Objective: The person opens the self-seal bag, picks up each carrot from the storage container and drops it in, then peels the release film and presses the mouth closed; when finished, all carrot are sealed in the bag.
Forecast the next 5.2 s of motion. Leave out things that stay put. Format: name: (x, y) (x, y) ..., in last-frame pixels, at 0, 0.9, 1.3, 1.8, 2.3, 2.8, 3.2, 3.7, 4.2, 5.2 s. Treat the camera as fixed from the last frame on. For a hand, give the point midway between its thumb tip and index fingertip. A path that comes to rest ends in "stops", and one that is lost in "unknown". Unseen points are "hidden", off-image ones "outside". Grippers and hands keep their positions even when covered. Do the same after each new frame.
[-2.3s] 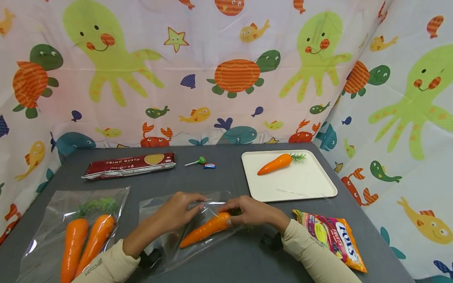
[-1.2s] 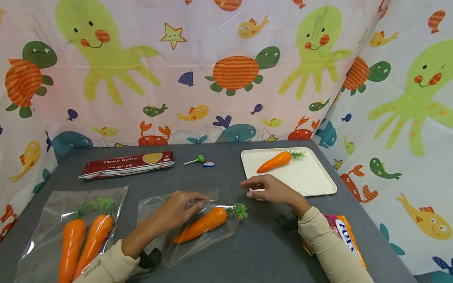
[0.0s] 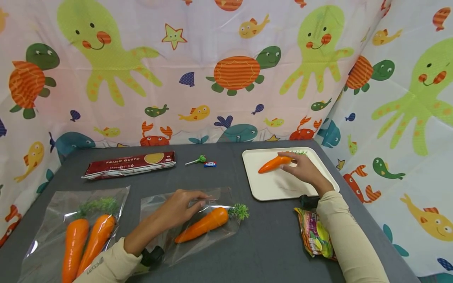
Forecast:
orange toy carrot with green leaves: (276, 163) (277, 162) (276, 161) (270, 160) (269, 161) (270, 160) (266, 162) (256, 173) (245, 188) (227, 197)
right hand: (281, 160) (281, 154) (283, 156) (283, 158) (283, 160) (284, 159) (279, 161) (271, 169) (259, 181) (241, 189)

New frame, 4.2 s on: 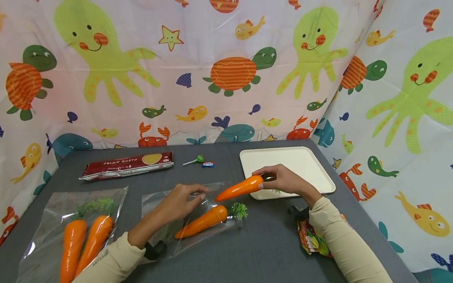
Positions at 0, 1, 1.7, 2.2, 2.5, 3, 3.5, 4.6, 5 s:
orange toy carrot with green leaves: (242, 188) (224, 196) (221, 200) (214, 206) (211, 208) (210, 208) (209, 207) stops
left hand: (210, 194) (211, 192) (210, 191) (212, 193) (213, 194) (214, 196) (214, 197) (214, 178) (219, 190)
right hand: (256, 180) (238, 189) (234, 192) (229, 196) (225, 198) (231, 194) (244, 235) (234, 235) (234, 233)

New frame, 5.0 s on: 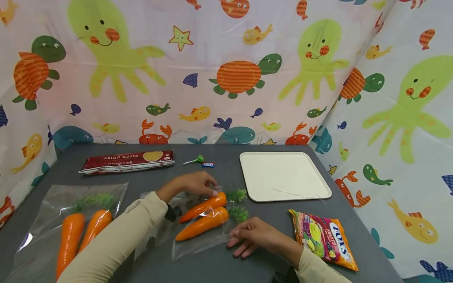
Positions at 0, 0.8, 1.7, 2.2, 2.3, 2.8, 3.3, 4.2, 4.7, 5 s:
orange toy carrot with green leaves: (205, 223) (217, 219) (230, 206) (237, 202) (237, 202) (238, 201) (228, 211) (236, 211) (239, 210) (240, 209)
orange toy carrot with green leaves: (206, 206) (207, 202) (212, 202) (218, 197) (217, 199) (212, 198) (203, 209) (211, 215) stops
clear self-seal plastic bag: (193, 222) (201, 219) (209, 208) (218, 198) (219, 198) (219, 188) (212, 191) (215, 192) stops
left hand: (219, 189) (208, 177) (201, 172) (198, 171) (198, 169) (195, 159) (199, 158) (221, 162) stops
right hand: (233, 233) (244, 207) (254, 183) (264, 172) (265, 170) (269, 161) (270, 159) (240, 158) stops

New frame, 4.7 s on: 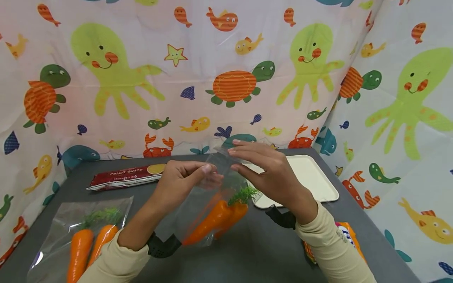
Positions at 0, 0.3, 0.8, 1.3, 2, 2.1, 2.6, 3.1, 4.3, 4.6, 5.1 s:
orange toy carrot with green leaves: (210, 222) (210, 222) (213, 220) (216, 219) (216, 220) (216, 219) (215, 219) (214, 220) (217, 223) (217, 226) (217, 227)
left hand: (217, 169) (219, 170) (224, 169) (227, 170) (227, 169) (228, 170) (225, 170) (225, 172) (227, 177) (225, 180) (221, 183)
right hand: (233, 162) (234, 163) (237, 161) (239, 159) (241, 160) (242, 160) (240, 160) (240, 161) (244, 160) (242, 160) (253, 152)

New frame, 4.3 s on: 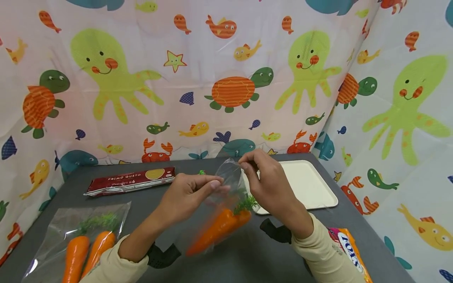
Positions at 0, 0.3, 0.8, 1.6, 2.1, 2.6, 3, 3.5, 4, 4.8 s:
orange toy carrot with green leaves: (234, 221) (231, 221) (231, 222) (228, 220) (223, 217) (220, 218) (210, 217) (202, 219) (205, 218) (201, 216)
orange toy carrot with green leaves: (214, 229) (215, 232) (215, 234) (206, 224) (202, 221) (196, 221) (187, 220) (179, 219) stops
clear self-seal plastic bag: (215, 208) (216, 210) (216, 210) (208, 203) (203, 202) (200, 201) (195, 200) (190, 199) stops
thin clear release film strip: hidden hidden (244, 160) (243, 165) (243, 167) (248, 165) (252, 166) (261, 170) (268, 177) (286, 191)
left hand: (225, 182) (223, 185) (219, 188) (201, 174) (196, 171) (191, 169) (186, 168) (181, 167) (186, 168) (185, 168)
right hand: (242, 165) (241, 165) (251, 157) (251, 168) (254, 173) (262, 169) (268, 172) (280, 174) (290, 180) (298, 189)

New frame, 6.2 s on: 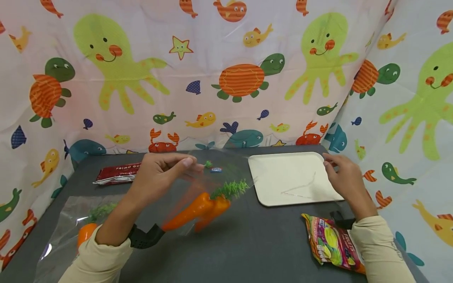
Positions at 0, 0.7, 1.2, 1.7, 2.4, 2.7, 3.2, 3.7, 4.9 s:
orange toy carrot with green leaves: (213, 211) (214, 212) (215, 214) (217, 213) (243, 205) (251, 218) (246, 212) (249, 224) (248, 223)
orange toy carrot with green leaves: (190, 211) (191, 211) (190, 209) (193, 213) (220, 206) (225, 220) (222, 214) (224, 226) (224, 226)
clear self-seal plastic bag: (202, 192) (203, 192) (204, 192) (204, 192) (218, 193) (222, 201) (220, 201) (221, 212) (220, 214)
left hand: (198, 163) (199, 163) (197, 162) (198, 162) (194, 166) (194, 166) (191, 171) (189, 173) (187, 180)
right hand: (323, 158) (260, 179) (253, 178) (247, 176) (264, 171) (269, 169) (263, 171) (266, 170) (265, 181)

